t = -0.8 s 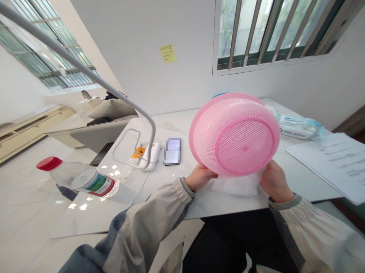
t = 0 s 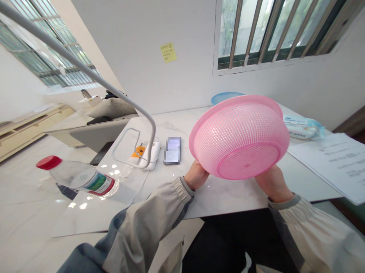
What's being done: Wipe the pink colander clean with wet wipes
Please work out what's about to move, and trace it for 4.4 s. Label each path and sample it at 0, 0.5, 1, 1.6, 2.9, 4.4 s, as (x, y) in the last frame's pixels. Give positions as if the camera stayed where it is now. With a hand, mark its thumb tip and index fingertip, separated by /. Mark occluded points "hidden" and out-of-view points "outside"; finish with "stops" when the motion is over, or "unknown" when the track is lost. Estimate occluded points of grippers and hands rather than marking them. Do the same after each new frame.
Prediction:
pink plastic colander: (240, 137) (233, 135) (231, 140) (228, 141) (221, 140) (227, 145)
white wet wipe: (235, 180) (235, 178) (237, 183) (235, 182) (233, 165) (232, 162)
left hand: (218, 159)/(220, 153) (218, 169)/(217, 164) unknown
right hand: (258, 153)/(256, 152) (256, 152)/(255, 150) (262, 151)/(258, 148) (257, 152)/(251, 148) (244, 163)/(244, 147) (245, 157)/(246, 148)

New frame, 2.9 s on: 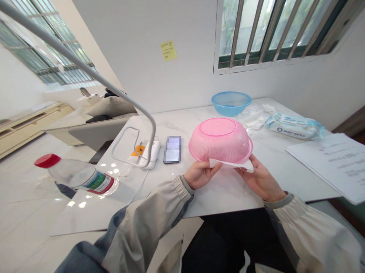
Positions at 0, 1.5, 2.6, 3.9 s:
pink plastic colander: (220, 140) (226, 145) stops
left hand: (216, 163)/(216, 150) (224, 162)/(227, 161) (216, 161)/(218, 162) (220, 160)/(221, 159)

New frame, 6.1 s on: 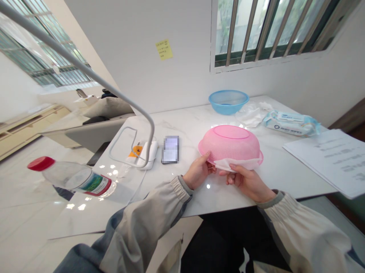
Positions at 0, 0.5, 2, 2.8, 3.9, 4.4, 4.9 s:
pink plastic colander: (230, 146) (228, 146) (231, 142) (226, 143) (238, 140) (236, 141) (235, 138)
white wet wipe: (236, 165) (235, 166) (224, 174) (221, 177) (225, 168) (226, 168) (233, 171)
left hand: (211, 150)/(218, 160) (208, 148)/(215, 161) (198, 143)/(205, 148) (192, 140)/(198, 143) (211, 153)/(215, 159) (207, 149)/(210, 156) (201, 145)/(202, 155)
right hand: (230, 165)/(222, 169) (231, 169)/(225, 171) (221, 174)/(213, 174) (223, 177)/(214, 179) (227, 168)/(219, 167) (227, 169)/(219, 170) (225, 171)/(218, 173)

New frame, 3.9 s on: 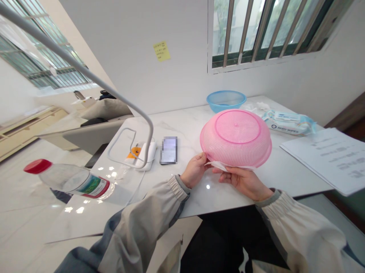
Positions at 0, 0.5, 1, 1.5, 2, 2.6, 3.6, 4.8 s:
white wet wipe: (224, 167) (224, 167) (231, 170) (234, 172) (233, 172) (236, 171) (233, 169) hidden
left hand: (209, 152)/(213, 159) (205, 149)/(208, 156) (200, 145)/(201, 154) (197, 146)/(197, 152) (202, 146)/(204, 147) (214, 156)/(216, 157) (212, 155)/(211, 157) (205, 152)/(204, 151)

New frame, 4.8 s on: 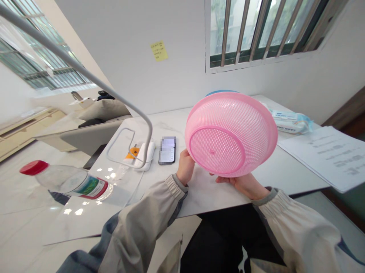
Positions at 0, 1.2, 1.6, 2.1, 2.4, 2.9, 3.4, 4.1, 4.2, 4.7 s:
pink plastic colander: (231, 134) (232, 135) (232, 134) (230, 134) (228, 133) (235, 132) (235, 132) (229, 133) (226, 133) (218, 140)
white wet wipe: hidden (230, 167) (232, 169) (232, 169) (234, 169) (235, 169) (235, 171) (234, 168) (233, 167) (222, 174)
left hand: (202, 152)/(202, 151) (213, 158)/(209, 150) (213, 156)/(210, 150) (210, 154)/(207, 148) (203, 151)/(199, 143) (217, 160)/(216, 155) (212, 156)/(212, 155) (199, 147)/(199, 144) (196, 145)/(196, 143) (185, 141)/(190, 142)
right hand: (223, 164)/(216, 161) (223, 168)/(217, 167) (221, 168)/(214, 167) (222, 168)/(214, 167) (223, 169)/(216, 168) (223, 167)/(216, 165) (224, 166)/(216, 165) (222, 169)/(216, 168) (222, 169)/(215, 170) (221, 174)/(214, 175)

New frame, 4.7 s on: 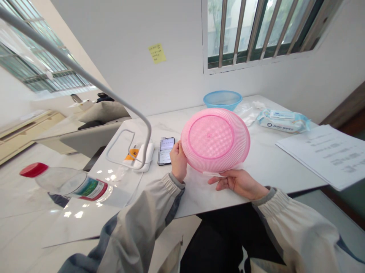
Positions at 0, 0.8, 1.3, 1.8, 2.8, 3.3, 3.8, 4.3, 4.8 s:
pink plastic colander: (216, 140) (235, 132) (234, 131) (226, 132) (225, 136) (228, 137) (225, 137) (238, 129) (222, 133)
white wet wipe: (220, 174) (234, 167) (236, 169) (236, 170) hidden hidden hidden (215, 167) (193, 152)
left hand: (183, 141)/(188, 142) (211, 155)/(211, 157) (205, 151)/(207, 155) (193, 146)/(196, 148) (199, 148)/(200, 146) (205, 151)/(201, 141) (199, 150)/(197, 146) (217, 168)/(219, 166) (192, 144)/(198, 146)
right hand: (219, 173)/(212, 175) (222, 167)/(217, 165) (221, 166)/(216, 164) (221, 168)/(215, 167) (224, 162)/(222, 156) (223, 163)/(222, 154) (223, 162)/(221, 155) (222, 167)/(219, 168) (219, 166)/(215, 169)

